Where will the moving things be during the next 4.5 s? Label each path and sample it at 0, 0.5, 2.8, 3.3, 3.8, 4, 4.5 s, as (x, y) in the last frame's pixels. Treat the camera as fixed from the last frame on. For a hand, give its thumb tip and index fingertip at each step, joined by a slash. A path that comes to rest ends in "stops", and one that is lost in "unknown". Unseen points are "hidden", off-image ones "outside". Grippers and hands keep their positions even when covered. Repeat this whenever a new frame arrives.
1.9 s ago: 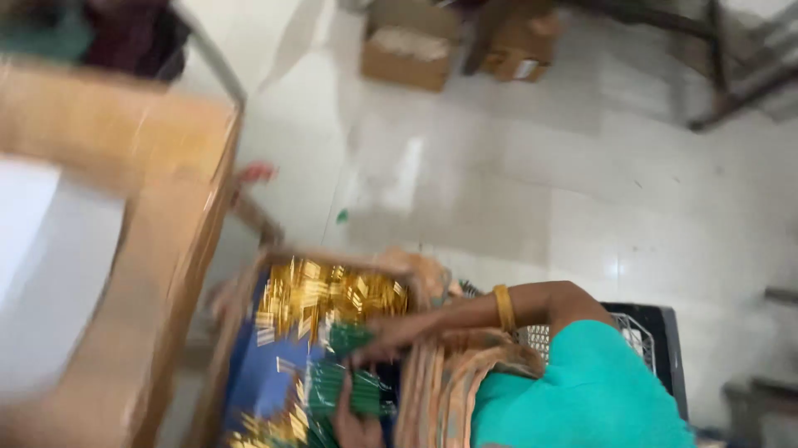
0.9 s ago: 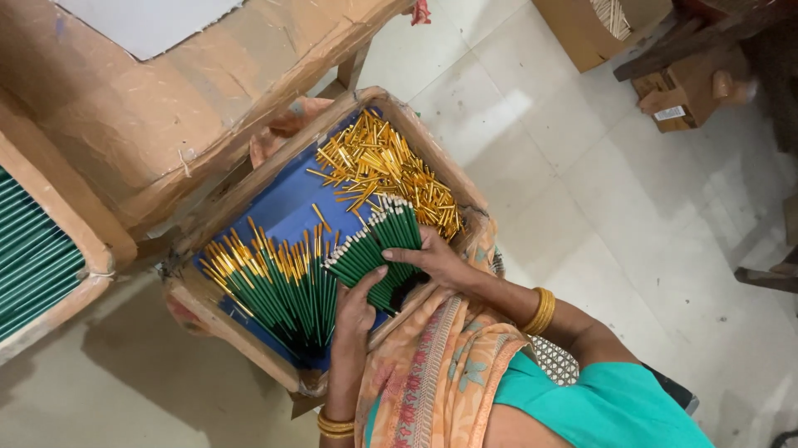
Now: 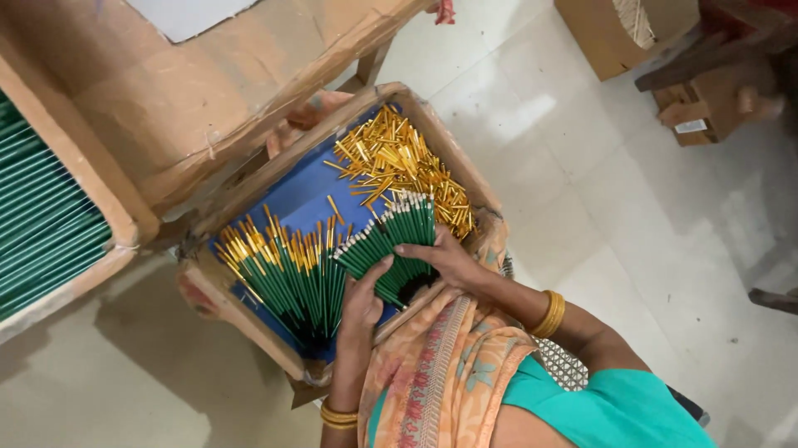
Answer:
bundle of green brush handles: (393, 241) (383, 263) (417, 197) (413, 254) (381, 271) (376, 253) (380, 244)
left hand: (389, 262)/(382, 247) (374, 265)/(354, 252) unknown
right hand: (399, 252)/(392, 241) (402, 266)/(402, 250) (402, 222)/(396, 207) (405, 276)/(397, 265) (393, 275)/(385, 266) (386, 265)/(377, 248) (382, 259)/(377, 247)

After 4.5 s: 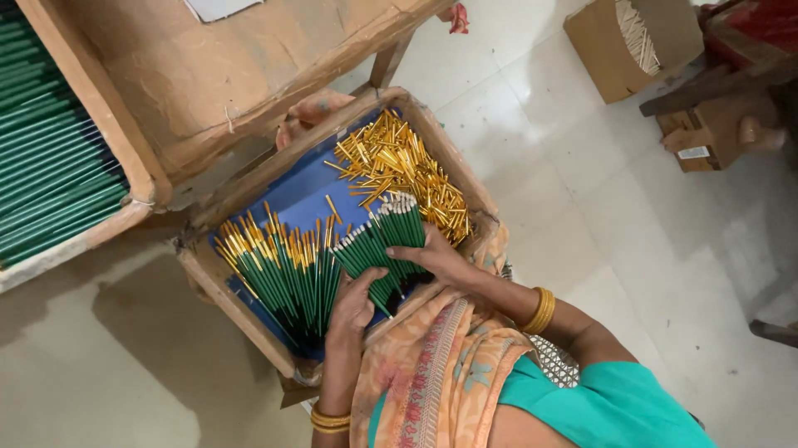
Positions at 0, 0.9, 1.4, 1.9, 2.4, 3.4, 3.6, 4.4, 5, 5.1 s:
bundle of green brush handles: (387, 241) (386, 247) (381, 244) (396, 273) (381, 246) (387, 273) (390, 251) (380, 236) (392, 298) (391, 285)
left hand: (380, 271)/(374, 257) (382, 271)/(377, 247) (378, 273)/(372, 241) (383, 274)/(379, 241) (372, 260)/(369, 245) (369, 262)/(371, 237) (367, 265)/(374, 237) (371, 271)/(366, 243) (374, 272)/(386, 243) (374, 268)/(385, 247)
right hand: (388, 254)/(385, 243) (392, 254)/(385, 241) (378, 257)/(368, 236) (408, 292)/(382, 266) (387, 255)/(380, 240) (398, 270)/(365, 260) (389, 259)/(378, 238) (371, 264)/(361, 239) (406, 306)/(370, 288) (408, 296)/(370, 276)

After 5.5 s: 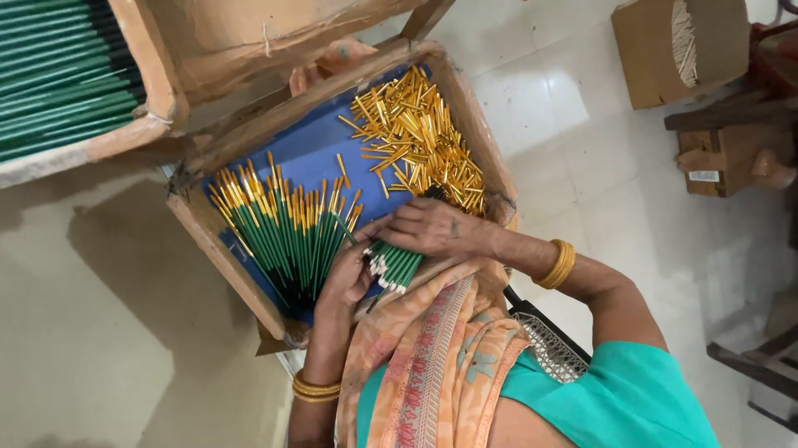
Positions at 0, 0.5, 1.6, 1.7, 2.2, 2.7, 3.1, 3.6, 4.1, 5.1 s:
bundle of green brush handles: (404, 253) (374, 217) (423, 202) (421, 202) (416, 151) outside outside outside outside outside
left hand: (375, 239)/(388, 219) (377, 242)/(378, 225) (397, 213)/(391, 205) (397, 211)/(391, 204) (408, 173)/(375, 128) outside outside outside outside (438, 24)/outside
right hand: (406, 242)/(383, 231) (364, 243)/(362, 214) (407, 233)/(401, 198) (406, 230)/(403, 195) (390, 179)/(397, 139) outside (324, 14)/outside (313, 18)/outside (324, 39)/outside (553, 45)/(567, 55)

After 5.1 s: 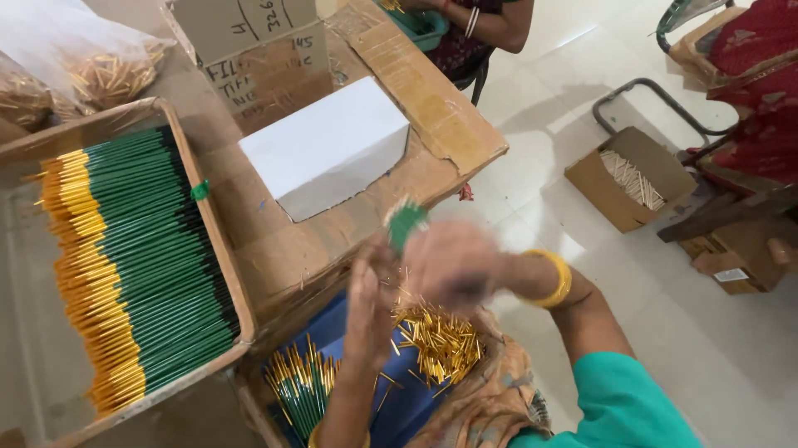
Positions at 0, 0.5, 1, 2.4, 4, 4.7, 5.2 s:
bundle of green brush handles: (426, 246) (431, 149) (435, 142) (356, 115) (398, 88) (468, 97) (461, 103)
white cardboard box cover: (327, 148) (320, 149) (334, 138) (136, 138) (286, 113) (323, 154) (323, 157)
left hand: (373, 276)/(380, 241) (293, 171)/(229, 143) (324, 202)/(261, 152) (234, 246)/(176, 252) (249, 203)/(230, 167) (321, 214)/(276, 169) (465, 220)/(464, 168)
right hand: (422, 296)/(434, 296) (407, 124)/(426, 125) (409, 121)/(427, 119) (328, 100)/(344, 99) (379, 45)/(394, 48) (446, 67)/(461, 71) (442, 64)/(454, 72)

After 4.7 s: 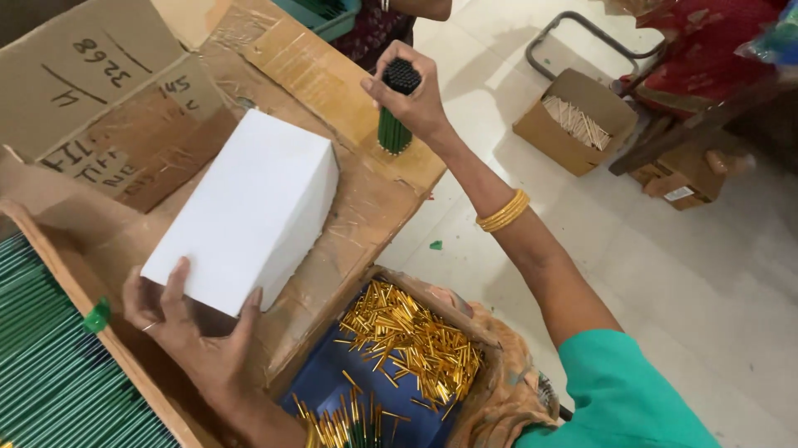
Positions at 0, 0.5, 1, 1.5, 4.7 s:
left hand: (261, 293)/(184, 264) (429, 237)/(413, 183) (435, 240)/(416, 185) (437, 239)/(419, 187) unknown
right hand: (363, 78)/(381, 78) (357, 74)/(373, 80) (369, 84)/(388, 80) (356, 71)/(374, 64) (674, 240)/(768, 217)

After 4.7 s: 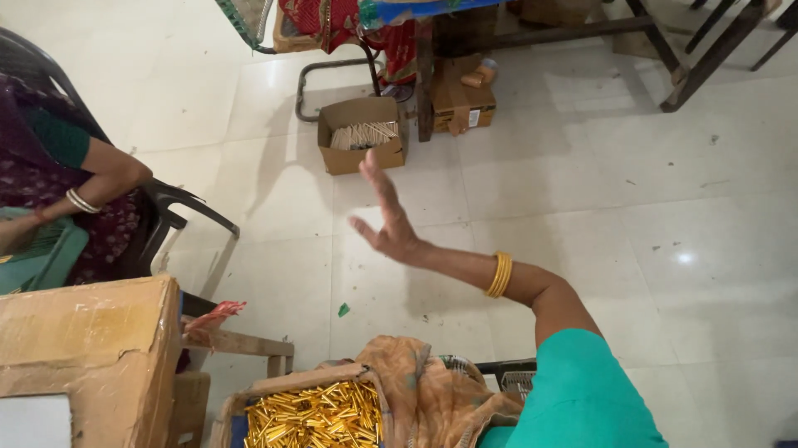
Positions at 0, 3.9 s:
right hand: (347, 222)/(362, 168) (316, 372)/(293, 355)

